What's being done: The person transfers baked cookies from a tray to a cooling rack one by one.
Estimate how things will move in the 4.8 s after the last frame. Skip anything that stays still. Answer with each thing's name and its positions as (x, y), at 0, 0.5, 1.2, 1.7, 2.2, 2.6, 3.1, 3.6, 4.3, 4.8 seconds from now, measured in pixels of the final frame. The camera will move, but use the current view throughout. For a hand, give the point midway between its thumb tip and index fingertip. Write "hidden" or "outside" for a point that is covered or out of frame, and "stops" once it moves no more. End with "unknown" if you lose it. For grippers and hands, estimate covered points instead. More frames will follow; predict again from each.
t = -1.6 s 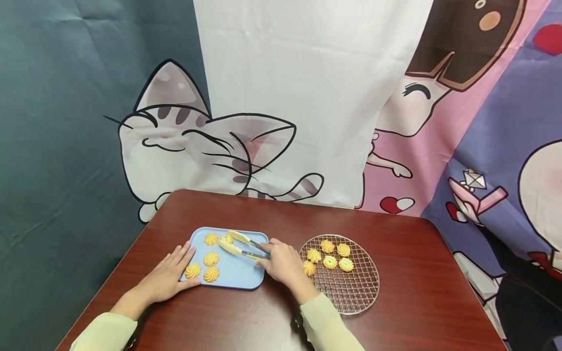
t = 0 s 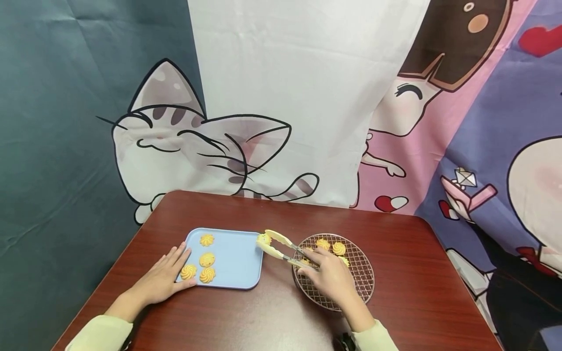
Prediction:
metal tongs with cream tips: (292, 253) (312, 260) (339, 267) (355, 275) (371, 278) (378, 279) (385, 281) stops
pale swirl cookie with a dark center: (264, 240) (281, 242) (306, 245) (322, 248) (338, 251) (349, 255) (356, 257) stops
right hand: (299, 262) (319, 269) (346, 277) (362, 284) (379, 288) (389, 295) (395, 296) stops

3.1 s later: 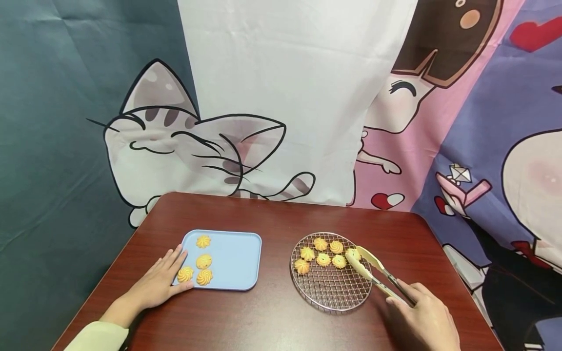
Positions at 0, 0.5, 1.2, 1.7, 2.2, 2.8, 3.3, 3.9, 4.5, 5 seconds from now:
metal tongs with cream tips: (383, 279) (382, 279) (382, 277) (383, 278) (368, 273) (341, 269) (311, 265) (270, 257) (244, 249) (235, 246)
right hand: (393, 293) (393, 292) (393, 292) (395, 293) (378, 284) (349, 275) (316, 271) (275, 263) (252, 252) (240, 249)

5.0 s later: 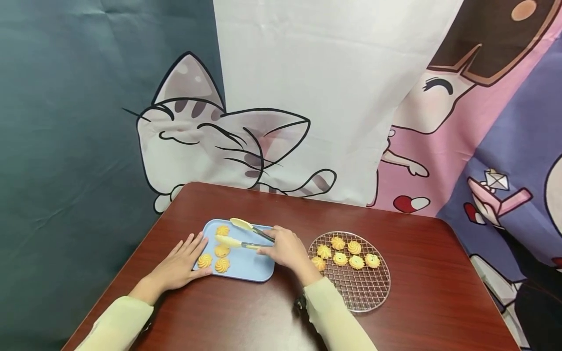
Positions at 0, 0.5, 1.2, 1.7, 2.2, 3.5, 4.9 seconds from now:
metal tongs with cream tips: (253, 239) (248, 238) (246, 236) (246, 235) (245, 236) (260, 242) (324, 273)
golden swirl cookie: (223, 231) (223, 231) (223, 231) (223, 229) (224, 229) (235, 231) (294, 252)
right hand: (257, 242) (252, 242) (250, 239) (250, 238) (249, 238) (267, 248) (336, 284)

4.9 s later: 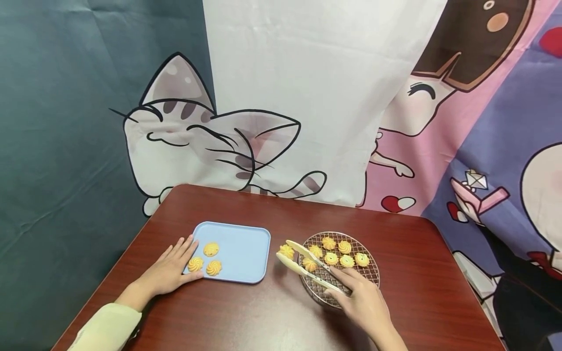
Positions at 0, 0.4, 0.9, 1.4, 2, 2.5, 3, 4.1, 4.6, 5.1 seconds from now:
metal tongs with cream tips: (316, 272) (336, 277) (348, 283) (352, 287) (355, 289) (355, 289) (353, 288) (313, 275) (286, 264) (265, 259)
golden swirl cookie: (286, 252) (303, 254) (315, 262) (322, 267) (326, 269) stops
right hand: (327, 282) (345, 288) (358, 299) (363, 303) (365, 303) (366, 304) (365, 303) (322, 285) (295, 272) (272, 263)

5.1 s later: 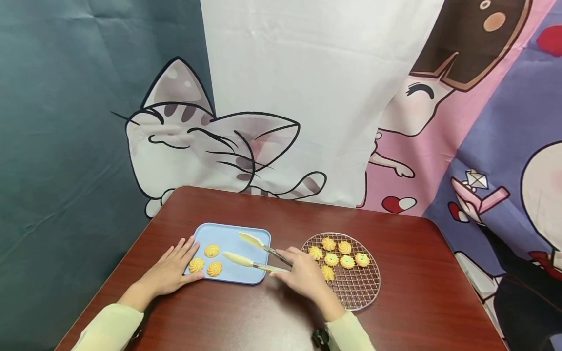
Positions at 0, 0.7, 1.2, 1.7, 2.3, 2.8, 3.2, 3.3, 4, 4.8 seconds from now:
metal tongs with cream tips: (264, 259) (246, 252) (239, 252) (237, 252) (236, 252) (239, 251) (245, 250) (247, 250) (269, 250) (302, 255)
golden swirl cookie: (212, 251) (212, 251) (212, 251) (213, 248) (212, 247) (215, 245) (220, 243) (222, 242) (242, 238) (274, 240)
right hand: (272, 264) (251, 256) (244, 257) (241, 257) (241, 257) (244, 255) (251, 254) (253, 254) (275, 256) (311, 262)

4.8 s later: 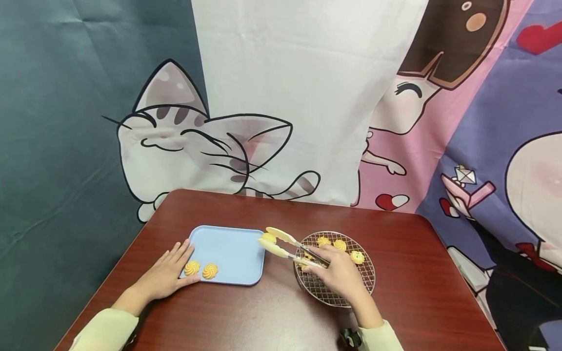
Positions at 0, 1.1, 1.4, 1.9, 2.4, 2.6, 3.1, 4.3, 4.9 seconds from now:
metal tongs with cream tips: (297, 253) (348, 277) (360, 282) (374, 287) (371, 291) (371, 291) (369, 290) (353, 282) (317, 271)
golden swirl cookie: (269, 239) (311, 259) (322, 262) (337, 265) (342, 271) (342, 272) stops
right hand: (306, 260) (358, 286) (370, 292) (383, 300) (384, 306) (384, 306) (382, 305) (365, 292) (328, 278)

